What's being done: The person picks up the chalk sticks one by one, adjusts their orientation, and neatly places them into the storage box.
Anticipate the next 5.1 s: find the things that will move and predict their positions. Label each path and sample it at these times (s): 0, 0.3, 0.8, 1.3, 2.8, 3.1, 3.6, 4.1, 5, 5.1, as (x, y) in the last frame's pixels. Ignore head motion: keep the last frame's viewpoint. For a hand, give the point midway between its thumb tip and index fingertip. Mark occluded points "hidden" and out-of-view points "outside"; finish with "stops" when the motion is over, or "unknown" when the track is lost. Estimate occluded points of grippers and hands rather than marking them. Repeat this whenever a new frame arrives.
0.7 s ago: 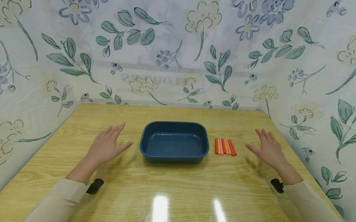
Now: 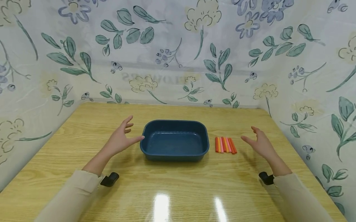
orange-red chalk stick: (234, 146) (234, 146) (234, 146) (234, 146) (226, 129) (220, 125) (207, 122) (196, 118) (175, 117) (173, 118)
left hand: (130, 125) (136, 127) (138, 131) stops
right hand: (236, 131) (235, 132) (229, 136) (223, 142) (216, 128) (210, 125) (198, 122) (187, 117) (166, 115) (164, 116)

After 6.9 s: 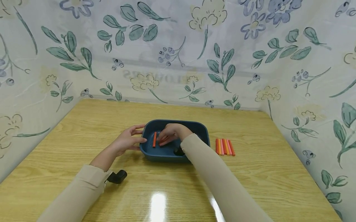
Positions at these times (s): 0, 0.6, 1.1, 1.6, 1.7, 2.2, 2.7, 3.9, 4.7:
orange-red chalk stick: (232, 147) (232, 147) (232, 147) (232, 147) (232, 147) (232, 147) (232, 147) (233, 143) (227, 135)
right hand: (149, 139) (150, 123) (165, 126) (190, 134) (194, 135) (217, 137) (224, 139) (223, 139) (217, 131)

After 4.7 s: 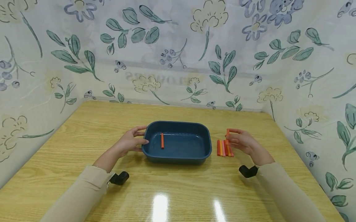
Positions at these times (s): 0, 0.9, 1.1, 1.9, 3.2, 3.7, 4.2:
orange-red chalk stick: (228, 136) (215, 127) (211, 126) (193, 122) (168, 131) (166, 138) (165, 140)
right hand: (218, 132) (206, 123) (202, 122) (183, 118) (159, 129) (158, 137) (158, 137)

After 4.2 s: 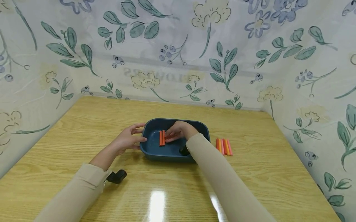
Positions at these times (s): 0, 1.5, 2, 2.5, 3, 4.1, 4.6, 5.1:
pink chalk stick: (230, 147) (230, 147) (230, 147) (230, 147) (230, 147) (230, 149) (229, 140) (223, 131)
right hand: (156, 135) (175, 124) (194, 127) (209, 132) (218, 138) (218, 144) (219, 135) (214, 127)

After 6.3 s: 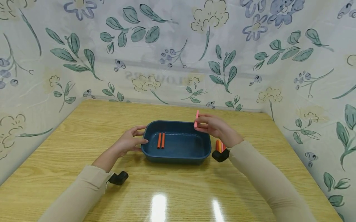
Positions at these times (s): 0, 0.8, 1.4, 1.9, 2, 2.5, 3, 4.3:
pink chalk stick: (196, 119) (176, 122) (169, 134) (167, 138) stops
right hand: (187, 117) (166, 122) (159, 135) (158, 139) (158, 139) (160, 137) (164, 124) (202, 129)

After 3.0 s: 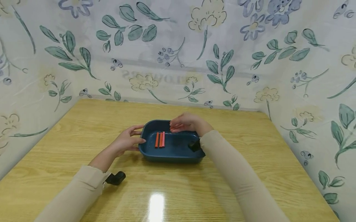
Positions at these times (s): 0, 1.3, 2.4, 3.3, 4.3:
yellow-orange chalk stick: (224, 147) (224, 147) (224, 147) (226, 146) (214, 128)
right hand: (161, 123) (199, 129) (215, 143) (216, 141) (205, 125)

